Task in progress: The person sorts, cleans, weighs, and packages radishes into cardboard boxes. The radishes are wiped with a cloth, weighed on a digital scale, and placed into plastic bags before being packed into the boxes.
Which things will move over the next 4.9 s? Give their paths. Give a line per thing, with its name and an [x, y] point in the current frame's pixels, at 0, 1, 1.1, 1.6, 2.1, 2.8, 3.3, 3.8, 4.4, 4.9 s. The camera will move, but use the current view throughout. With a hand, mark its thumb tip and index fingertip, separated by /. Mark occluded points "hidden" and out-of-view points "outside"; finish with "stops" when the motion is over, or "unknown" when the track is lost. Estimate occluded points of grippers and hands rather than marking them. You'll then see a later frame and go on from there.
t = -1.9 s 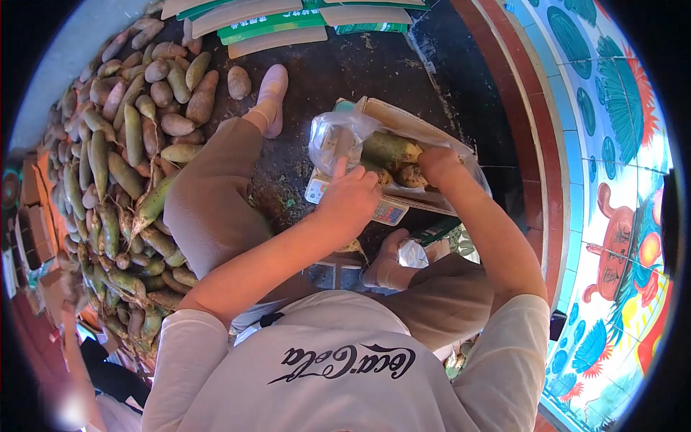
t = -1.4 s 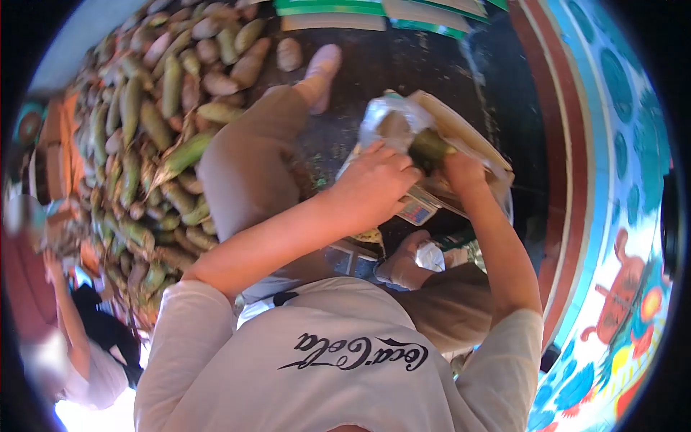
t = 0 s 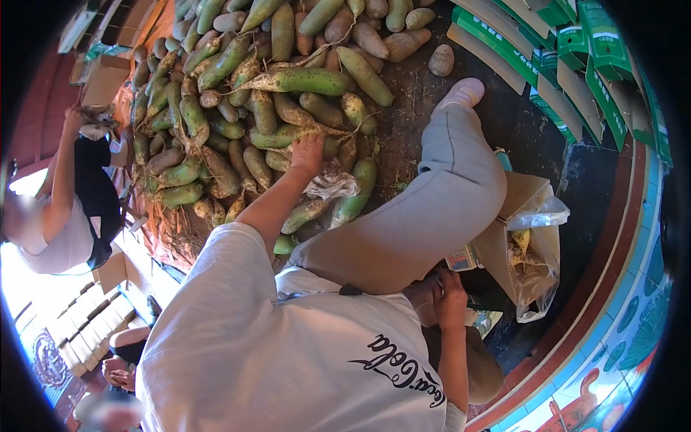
left hand: [326, 165]/[323, 137] [288, 190]/[269, 166] [283, 189]/[263, 167] [267, 188]/[252, 172] [291, 196]/[289, 180] [263, 158]/[245, 152] [264, 164]/[248, 156] [263, 180]/[252, 167] [263, 245]/[266, 233] [265, 241]/[269, 230]

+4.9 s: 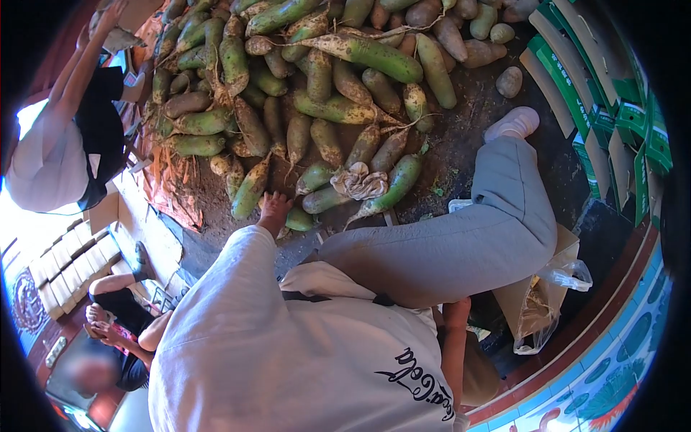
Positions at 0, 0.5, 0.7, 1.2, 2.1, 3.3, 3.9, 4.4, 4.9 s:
large brownish-green radish: [272, 232] [272, 232] [272, 232] [272, 232] [276, 229] [361, 97] [586, 265] [530, 274] [499, 234]
plump green radish with white root: [292, 217] [293, 217] [295, 219] [305, 129] [303, 141] [303, 141] [303, 141] hidden hidden
left hand: [282, 212]/[289, 201] [290, 213]/[294, 207] [287, 228]/[297, 208] [304, 135]/[298, 120] [269, 233]/[270, 222] [319, 85]/[328, 70] [576, 267]/[601, 148] [529, 278]/[527, 243] [506, 226]/[494, 213]
right hand: [447, 296]/[448, 287] [445, 296]/[446, 288] [448, 296]/[449, 287] [444, 296]/[447, 284] [452, 291]/[453, 281] [474, 291]/[481, 283] [547, 330]/[574, 293] [509, 301]/[529, 279] [436, 271]/[442, 270]

